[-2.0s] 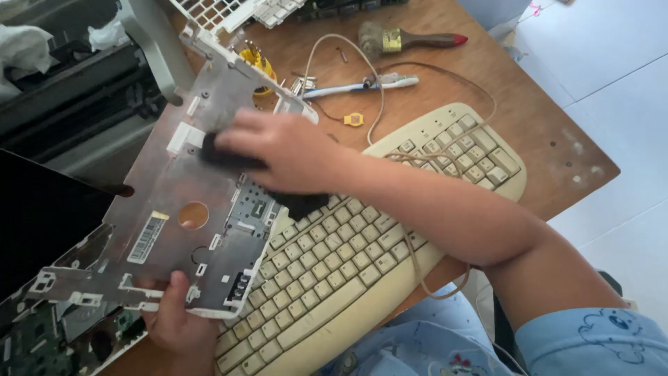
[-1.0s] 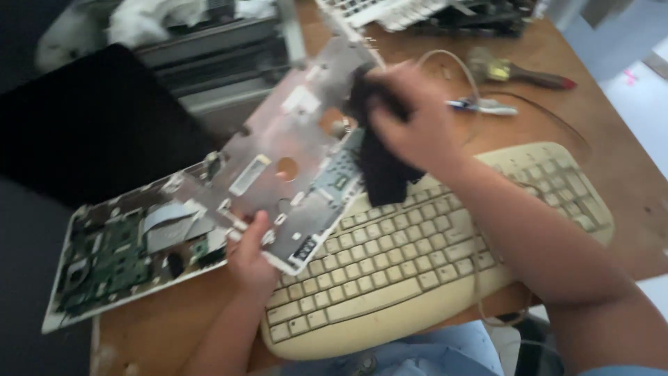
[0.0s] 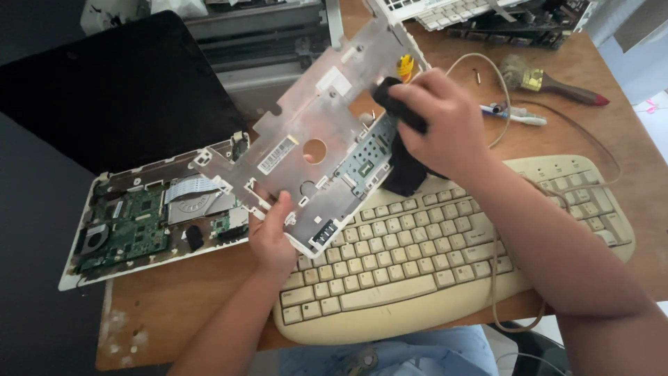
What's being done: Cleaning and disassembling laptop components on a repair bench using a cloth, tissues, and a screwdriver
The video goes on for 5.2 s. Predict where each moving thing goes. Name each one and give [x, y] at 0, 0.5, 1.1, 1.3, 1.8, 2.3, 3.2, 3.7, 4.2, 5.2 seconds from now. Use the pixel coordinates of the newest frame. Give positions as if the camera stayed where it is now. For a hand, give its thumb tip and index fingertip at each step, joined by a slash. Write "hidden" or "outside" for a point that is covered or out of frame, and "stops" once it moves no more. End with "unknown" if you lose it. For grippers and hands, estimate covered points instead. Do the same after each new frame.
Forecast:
white and silver laptop casing panel: [330, 132] [320, 126] [316, 126] [314, 126] [302, 122] [303, 122] [312, 125] stops
black cleaning cloth: [401, 138] [400, 136] [386, 150] [392, 144] [379, 150] [375, 157] [381, 153] [384, 149] [378, 155] [378, 155]
left hand: [284, 196]/[274, 170] [278, 191]/[266, 167] [273, 197]/[262, 171] [270, 199]/[259, 174] [263, 197]/[248, 173] [261, 197]/[249, 173] [272, 205]/[261, 181] [271, 199]/[259, 172] [268, 202]/[257, 179] [262, 201]/[252, 177]
right hand: [405, 119]/[394, 92] [408, 108]/[397, 85] [383, 141]/[373, 119] [389, 131]/[380, 105] [381, 149]/[372, 126] [375, 162]/[362, 143] [379, 153]/[365, 129] [381, 144]/[371, 118] [377, 158]/[362, 133] [373, 158]/[362, 127]

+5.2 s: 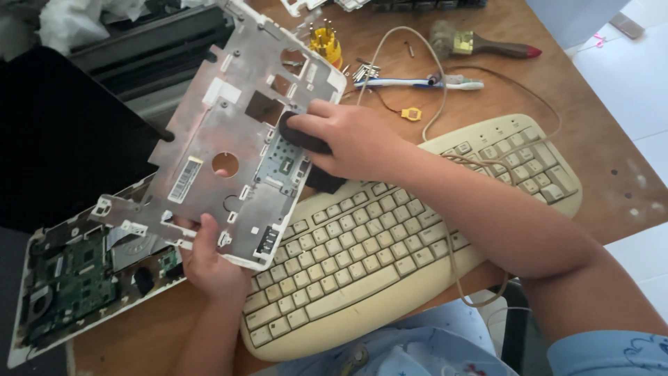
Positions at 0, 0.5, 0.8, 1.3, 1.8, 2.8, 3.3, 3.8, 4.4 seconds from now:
white and silver laptop casing panel: [239, 138] [236, 136] [242, 137] [245, 135] [245, 135] [268, 90] [256, 102] [254, 102] [260, 102]
black cleaning cloth: [313, 151] [308, 156] [328, 148] [333, 141] [334, 149] [342, 132] [327, 148] [326, 142] [339, 135]
left hand: [203, 223]/[188, 201] [205, 218]/[184, 193] [209, 218]/[202, 172] [204, 216]/[220, 177] [204, 208]/[223, 174] [224, 167]/[241, 133] [207, 179]/[216, 146] [212, 180]/[213, 151] [217, 177]/[219, 143]
right hand: [309, 155]/[289, 127] [309, 156]/[289, 134] [328, 108]/[306, 108] [333, 114]/[320, 105] [329, 101]/[312, 105] [327, 94]/[314, 86] [324, 137]/[303, 121] [315, 122]/[303, 115] [332, 114]/[316, 97]

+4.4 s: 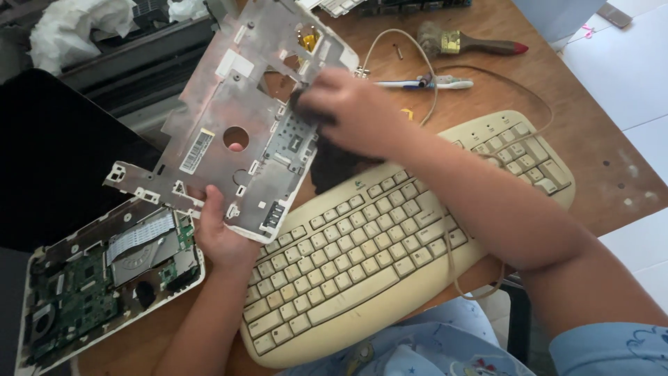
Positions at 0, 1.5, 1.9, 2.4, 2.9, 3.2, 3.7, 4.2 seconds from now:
white and silver laptop casing panel: [250, 113] [249, 108] [254, 112] [257, 108] [255, 108] [254, 110] [258, 110] [267, 110]
black cleaning cloth: [330, 141] [328, 135] [320, 145] [331, 133] [327, 137] [302, 160] [307, 160] [303, 172]
left hand: [211, 189]/[212, 154] [209, 178]/[217, 149] [219, 176]/[212, 149] [218, 179]/[216, 156] [219, 174]/[207, 159] [217, 175]/[243, 173] [218, 181]/[233, 175] [221, 173]/[243, 166]
right hand: [321, 120]/[304, 104] [330, 106]/[309, 96] [322, 133]/[292, 119] [333, 118]/[312, 99] [329, 122]/[297, 96] [311, 161]/[278, 149] [321, 167]/[291, 153] [313, 178]/[286, 166]

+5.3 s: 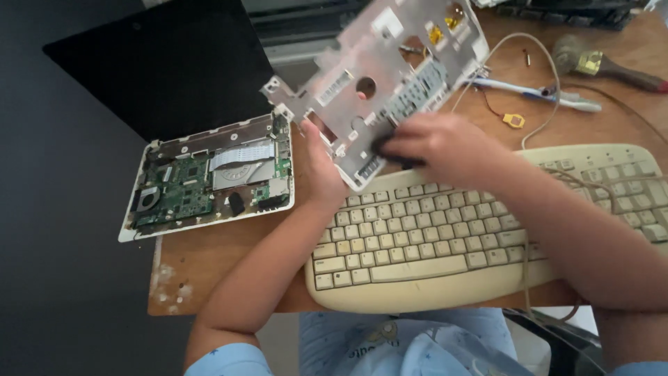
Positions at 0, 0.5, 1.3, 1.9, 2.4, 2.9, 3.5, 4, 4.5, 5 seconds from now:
white and silver laptop casing panel: [385, 71] [377, 71] [377, 72] [361, 68] [368, 67] [387, 69] [386, 70] [391, 75] [391, 73] [380, 69]
black cleaning cloth: [397, 155] [400, 155] [447, 122] [429, 132] [472, 98] [480, 97] [477, 96] [470, 99] [470, 96] [475, 100]
left hand: [311, 110]/[336, 83] [303, 113]/[323, 82] [300, 121]/[331, 96] [289, 122]/[322, 94] [291, 121]/[327, 93] [335, 120]/[360, 89] [321, 123]/[358, 95] [328, 125]/[359, 94] [324, 125]/[350, 90] [316, 122]/[353, 93]
right hand: [410, 167]/[387, 153] [416, 169]/[394, 151] [453, 95]/[439, 70] [432, 119]/[410, 111] [497, 37]/[495, 26] [494, 38]/[498, 21] [492, 43]/[493, 22] [474, 56]/[469, 33] [476, 57]/[470, 33] [497, 55]/[485, 39]

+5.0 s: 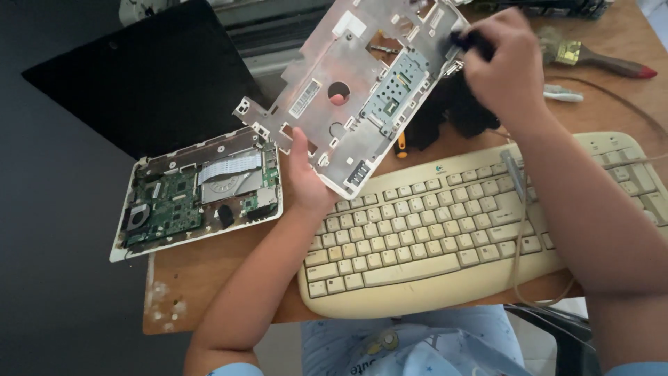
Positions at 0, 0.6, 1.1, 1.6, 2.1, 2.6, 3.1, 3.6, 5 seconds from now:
white and silver laptop casing panel: [356, 72] [348, 71] [348, 70] [345, 70] [372, 77] [382, 78] [377, 77] [373, 77] [352, 70]
black cleaning cloth: [457, 96] [450, 95] [450, 92] [441, 98] [448, 100] [451, 99] [444, 103] stops
left hand: [297, 129]/[332, 98] [289, 130]/[318, 96] [287, 125]/[315, 90] [285, 125]/[329, 97] [307, 129]/[342, 101] [315, 130]/[351, 104] [311, 131]/[345, 102] [305, 131]/[332, 95] [293, 128]/[322, 92]
right hand: [475, 50]/[462, 35] [466, 59]/[450, 36] [470, 49]/[457, 25] [454, 67]/[434, 51] [457, 67]/[439, 53] [461, 65]/[448, 46] [449, 76]/[431, 58] [451, 73]/[429, 60] [459, 67]/[436, 55]

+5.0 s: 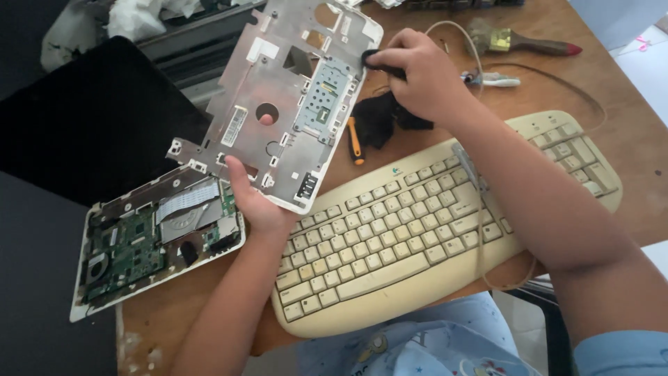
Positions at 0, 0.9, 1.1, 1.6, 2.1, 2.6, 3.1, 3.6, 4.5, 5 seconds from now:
white and silver laptop casing panel: [280, 91] [280, 91] [281, 90] [287, 90] [274, 88] [291, 91] [291, 91] [300, 92] [295, 91] [286, 90]
black cleaning cloth: [386, 107] [377, 104] [389, 98] [376, 102] [367, 115] [356, 128] [361, 116] [373, 113] [367, 120] [372, 117]
left hand: [229, 157]/[255, 117] [231, 153]/[263, 115] [229, 154]/[253, 111] [236, 154]/[262, 116] [229, 153]/[258, 116] [235, 146]/[265, 110] [238, 153]/[265, 110] [247, 154]/[275, 114] [240, 154]/[273, 114] [235, 153]/[262, 112]
right hand: [391, 71]/[368, 62] [378, 86]/[360, 70] [396, 66]/[379, 44] [374, 73]/[357, 55] [366, 95]/[354, 87] [354, 128]/[333, 118] [351, 104]/[336, 90] [366, 90]/[345, 85] [359, 109]/[338, 83] [366, 96]/[356, 81]

